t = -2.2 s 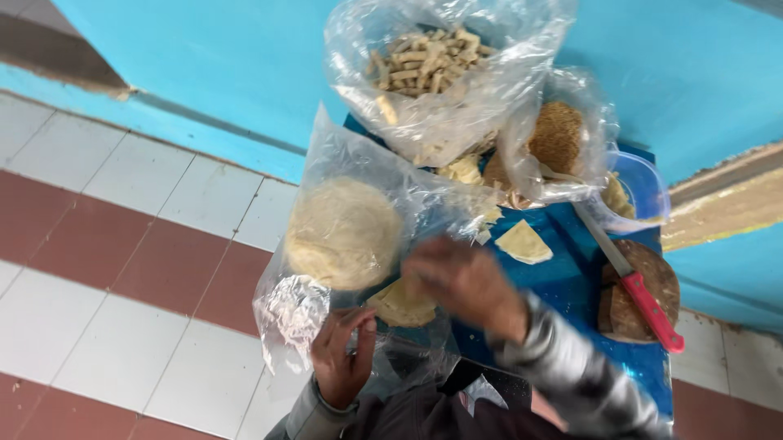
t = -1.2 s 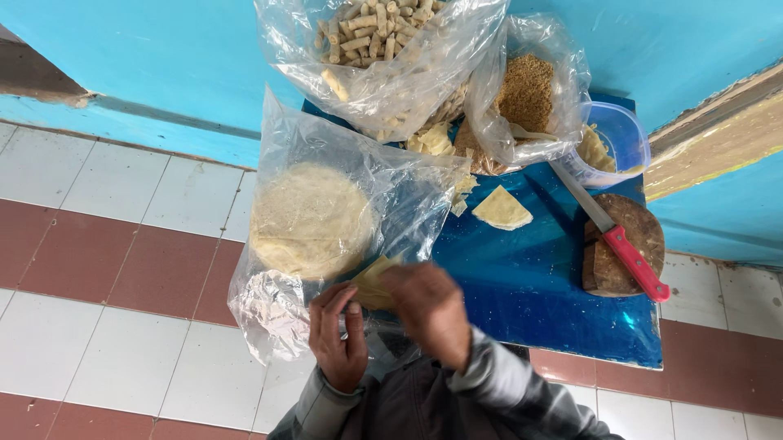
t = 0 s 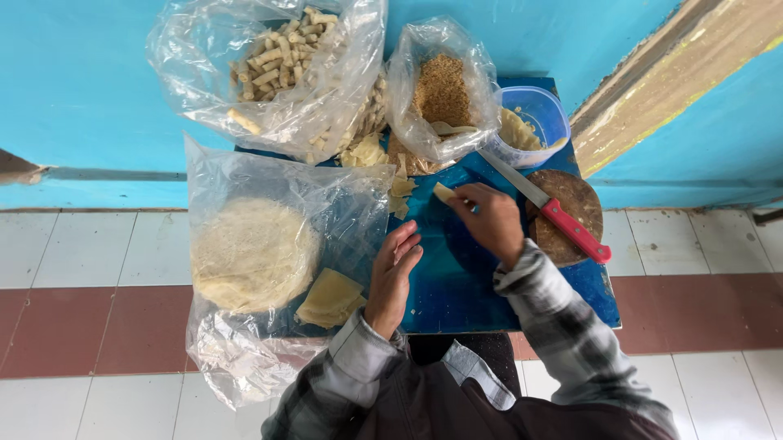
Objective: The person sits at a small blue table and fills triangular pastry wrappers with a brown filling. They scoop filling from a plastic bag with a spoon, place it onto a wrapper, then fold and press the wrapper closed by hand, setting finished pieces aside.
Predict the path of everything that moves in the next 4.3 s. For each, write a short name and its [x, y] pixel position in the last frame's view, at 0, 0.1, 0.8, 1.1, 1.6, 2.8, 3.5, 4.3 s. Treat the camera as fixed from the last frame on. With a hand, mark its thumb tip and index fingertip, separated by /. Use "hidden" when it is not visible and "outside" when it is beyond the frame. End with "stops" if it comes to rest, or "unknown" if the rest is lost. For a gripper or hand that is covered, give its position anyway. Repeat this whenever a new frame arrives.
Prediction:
thin stack of triangular pastry wrappers: [445, 193] [449, 207] [438, 247] [444, 257] [455, 263] [456, 274] [529, 275] [555, 289]
single translucent triangular wrapper: hidden hidden hidden hidden hidden hidden [483, 271] [443, 278]
left hand: [418, 248]/[413, 222] [421, 238]/[421, 216] [427, 265]/[436, 253] [442, 280]/[445, 263] [434, 282]/[449, 270] [457, 287]/[445, 283] [458, 264]/[459, 269] [425, 282]/[411, 288]
right hand: [450, 202]/[453, 196] [455, 207]/[455, 200] [442, 274]/[446, 258] [456, 274]/[456, 265] [451, 293]/[461, 273] [474, 287]/[464, 279] [555, 273]/[545, 275] [571, 286]/[562, 286]

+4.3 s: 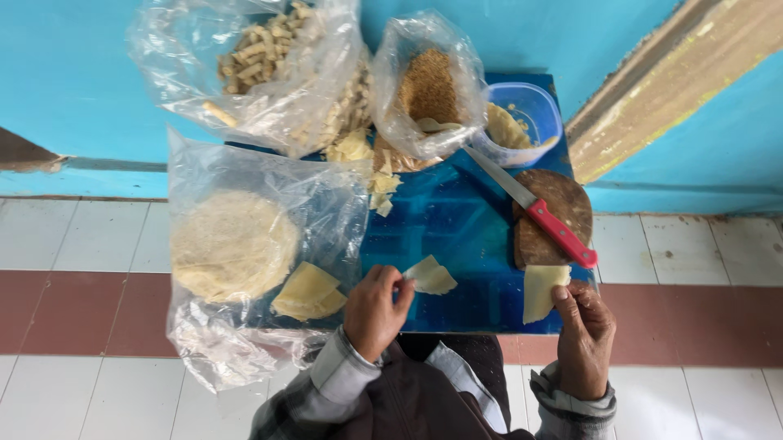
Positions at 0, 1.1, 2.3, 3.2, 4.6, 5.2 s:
thick stack of triangular pastry wrappers: [308, 293] [330, 287] [338, 222] stops
thin stack of triangular pastry wrappers: [544, 292] [490, 275] [334, 213] stops
left hand: [412, 279]/[398, 285] [333, 290]/[307, 285] [381, 275]/[380, 263] [421, 302]/[421, 288] [421, 303]/[419, 290] [421, 298]/[417, 281]
right hand: [562, 290]/[553, 289] [514, 266]/[509, 266] [409, 227]/[399, 211] [486, 120]/[483, 116] [523, 172]/[522, 139] [474, 290]/[445, 267]

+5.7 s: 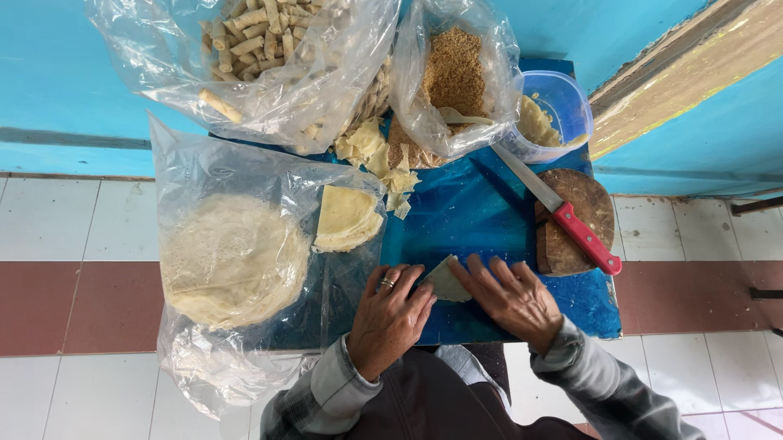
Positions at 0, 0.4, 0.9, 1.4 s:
small pale plastic spoon: [461, 117] [461, 117] [461, 117] [463, 87]
right hand: [483, 288]/[454, 259] [517, 236]/[494, 219] [538, 153]/[536, 138] [475, 89]/[481, 97]

